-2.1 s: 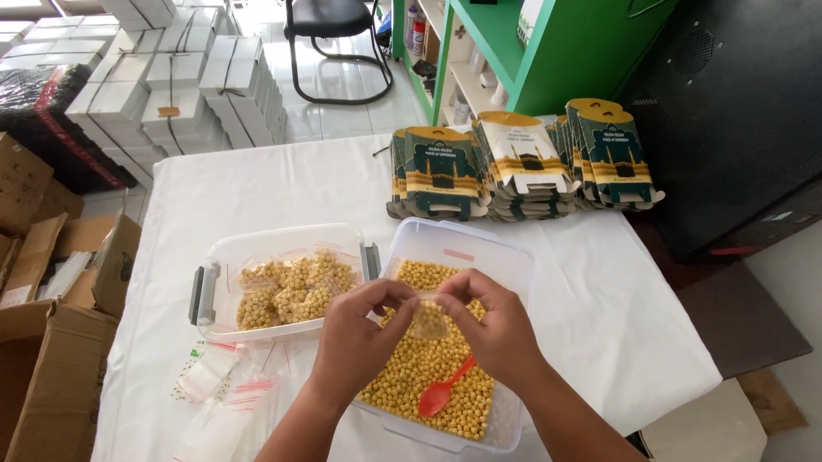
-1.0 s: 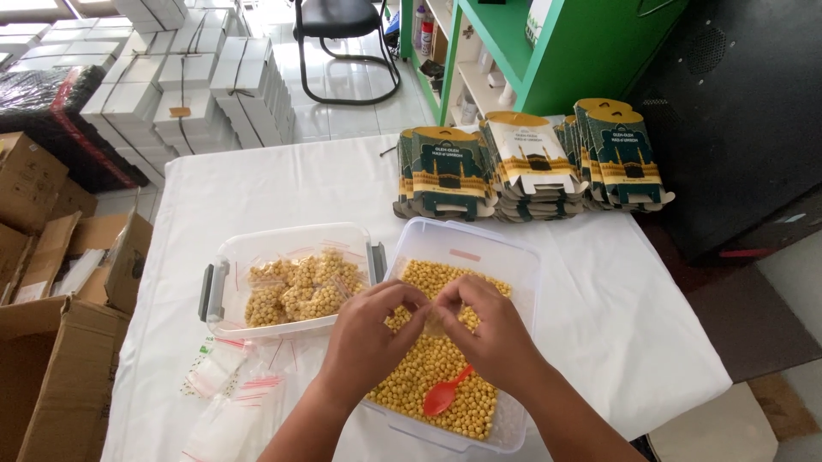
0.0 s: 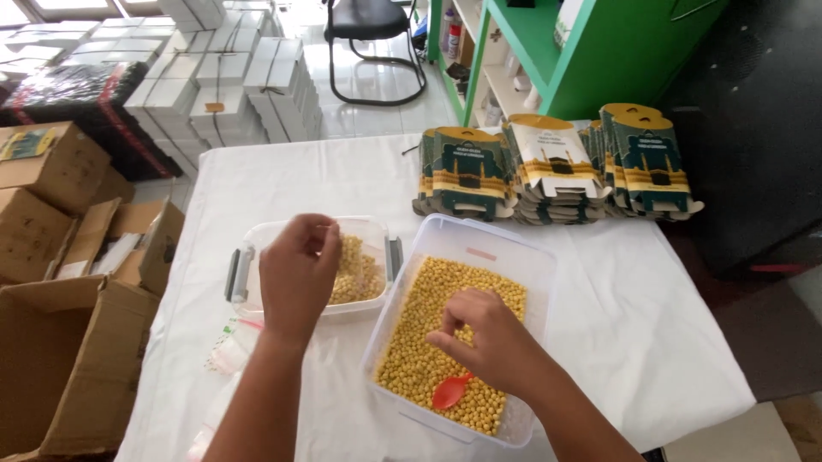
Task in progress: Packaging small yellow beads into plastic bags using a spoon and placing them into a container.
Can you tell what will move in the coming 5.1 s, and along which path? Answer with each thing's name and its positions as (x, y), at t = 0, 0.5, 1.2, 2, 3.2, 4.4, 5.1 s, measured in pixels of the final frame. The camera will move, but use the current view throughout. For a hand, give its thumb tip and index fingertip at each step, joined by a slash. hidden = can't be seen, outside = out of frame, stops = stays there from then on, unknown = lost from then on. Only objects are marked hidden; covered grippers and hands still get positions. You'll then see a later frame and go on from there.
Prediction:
small clear zip bag: hidden hidden (215, 453) (273, 371) (452, 284) (459, 314) (452, 322)
left hand: (334, 229)/(335, 232) (239, 411)/(239, 412) (227, 451)/(203, 429) (288, 375)/(289, 350) (469, 309)/(461, 305) (461, 326)/(457, 304) (461, 334)/(457, 305)
right hand: (428, 333)/(453, 343) (433, 349)/(458, 353) (440, 343)/(461, 348) (434, 341)/(455, 344) (453, 309)/(466, 318) (454, 305)/(453, 323) (452, 311)/(457, 323)

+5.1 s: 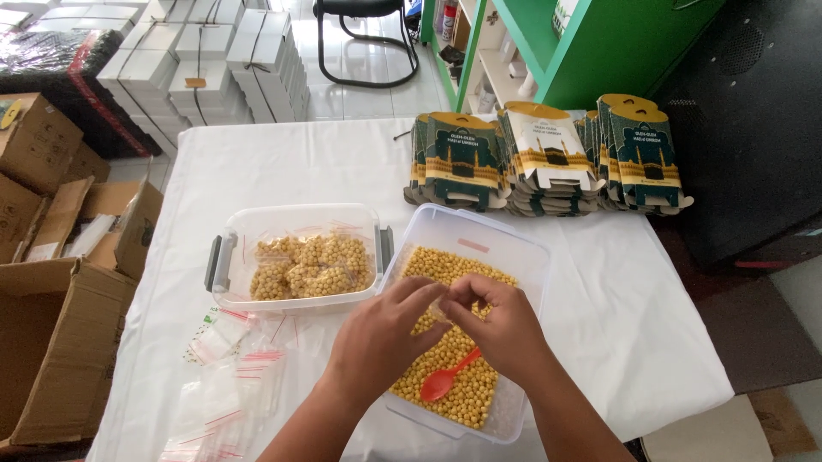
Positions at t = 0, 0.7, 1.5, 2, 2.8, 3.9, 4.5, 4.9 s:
red plastic spoon: (448, 376) (448, 376) (447, 378) (455, 356) (496, 301) (432, 361) (487, 285) (477, 286)
small clear zip bag: (439, 311) (441, 316) (424, 296) (421, 297) (429, 308) (427, 301) (435, 310) (433, 308)
left hand: (447, 323)/(444, 293) (448, 320)/(444, 308) (440, 300)/(430, 292) (438, 306)/(428, 287) (449, 319)/(437, 289) (443, 314)/(429, 288) (447, 318)/(435, 298) (444, 316)/(433, 300)
right hand: (439, 299)/(444, 312) (444, 310)/(460, 314) (476, 346)/(481, 363) (473, 332)/(477, 344) (511, 285)/(504, 292) (448, 353)/(457, 352) (506, 279)/(514, 294) (505, 272)/(510, 287)

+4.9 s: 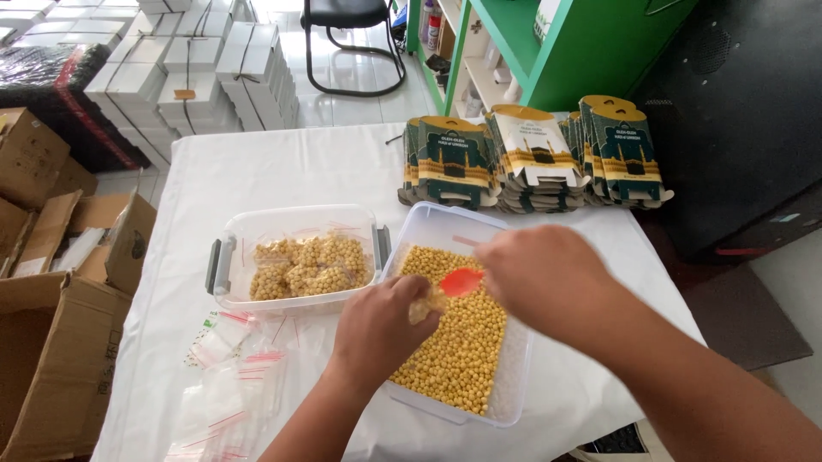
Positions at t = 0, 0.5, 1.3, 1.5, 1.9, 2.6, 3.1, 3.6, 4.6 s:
red plastic spoon: (467, 280) (477, 281) (492, 284) (474, 284) (483, 289) (455, 351) (470, 277) (456, 354) (421, 343)
left hand: (437, 311)/(426, 296) (435, 307)/(423, 287) (438, 314)/(426, 296) (441, 313)/(428, 298) (439, 311)/(425, 296) (434, 315)/(423, 293) (437, 317)/(426, 294) (437, 304)/(420, 298) (421, 288)/(421, 288)
right hand: (494, 265)/(499, 280) (428, 318)/(439, 329) (509, 275)/(519, 288) (497, 271)/(510, 292) (501, 278)/(516, 294) (474, 336)/(473, 343) (486, 264)/(497, 279) (472, 343)/(485, 351) (446, 280)/(438, 281)

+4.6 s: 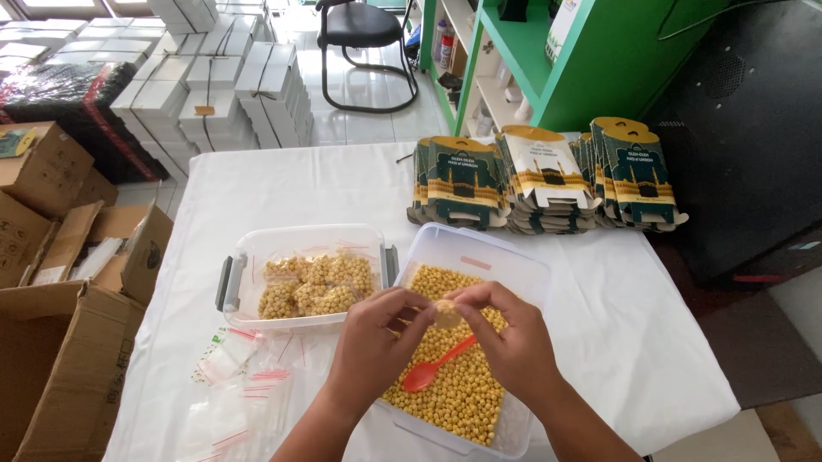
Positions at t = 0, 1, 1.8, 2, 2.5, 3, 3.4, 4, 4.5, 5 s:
small clear zip bag: (444, 314) (438, 329) (404, 291) (352, 277) hidden hidden hidden hidden hidden hidden
small clear zip bag: hidden hidden hidden hidden (232, 445) (230, 451) (247, 430) (223, 390) (450, 315) (447, 306)
left hand: (435, 313)/(435, 313) (441, 322)/(439, 321) (383, 278)/(387, 279) (342, 264)/(333, 252) (244, 440)/(230, 418) (234, 450)/(233, 424) (253, 447)/(242, 457) (219, 395)/(219, 385) (445, 300)/(448, 308) (466, 323)/(458, 319)
right hand: (460, 306)/(452, 306) (441, 321)/(442, 326) (450, 314)/(466, 327) (449, 317)/(463, 332) (451, 331)/(469, 343) (454, 325)/(470, 337) (455, 326)/(470, 336) (439, 332)/(452, 340) (451, 319)/(448, 319) (454, 317)/(466, 338)

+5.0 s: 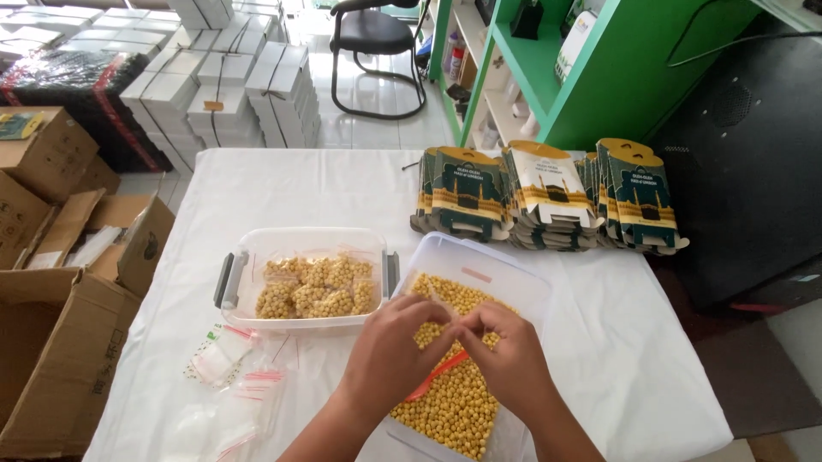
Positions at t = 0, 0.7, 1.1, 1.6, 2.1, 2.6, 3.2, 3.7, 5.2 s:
red plastic spoon: (434, 375) (434, 375) (434, 375) (434, 375) (434, 375) (422, 335) (460, 396) (517, 316) (485, 318)
small clear zip bag: (444, 312) (447, 325) (452, 339) (449, 339) (447, 316) (440, 310) (443, 314) (455, 329) (449, 333)
left hand: (462, 330)/(454, 326) (445, 322)/(443, 329) (454, 339)/(443, 348) (465, 348)/(463, 315) (464, 336)/(457, 294) (460, 326)/(443, 285) (460, 331)/(451, 290) (471, 346)/(466, 309) (462, 343)/(463, 306)
right hand: (450, 324)/(461, 346) (452, 324)/(469, 344) (446, 334)/(451, 350) (454, 324)/(468, 344) (470, 323)/(488, 351) (455, 343)/(457, 336) (479, 378)/(474, 386) (538, 300)/(538, 313) (537, 316)/(523, 329)

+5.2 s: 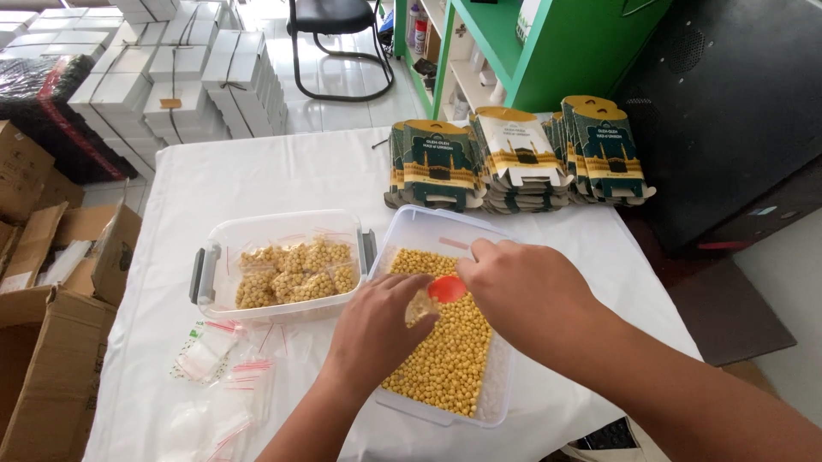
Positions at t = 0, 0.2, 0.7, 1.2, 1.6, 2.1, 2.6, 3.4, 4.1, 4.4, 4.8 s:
red plastic spoon: (452, 287) (452, 289) (441, 333) (449, 345) (481, 274) (433, 282) (432, 370) (480, 270) (433, 336) (422, 368) (459, 320)
small clear zip bag: (420, 307) (420, 307) (411, 293) (414, 291) (421, 298) (415, 302) (414, 285) (419, 299) (404, 283) (406, 283) (408, 293)
left hand: (434, 315)/(432, 279) (436, 317)/(434, 278) (425, 300)/(424, 272) (429, 307)/(424, 259) (433, 311)/(428, 270) (431, 315)/(425, 284) (427, 300)/(421, 265) (432, 307)/(428, 276) (427, 293)/(419, 261) (420, 292)/(418, 261) (421, 302)/(424, 269)
right hand: (503, 280)/(491, 293) (501, 281)/(492, 296) (460, 313)/(466, 320) (466, 327)/(461, 334) (498, 266)/(500, 271) (466, 280)/(469, 293) (449, 350)/(453, 354) (494, 263)/(498, 268) (453, 322)/(459, 321) (433, 352)/(441, 357) (472, 313)/(476, 313)

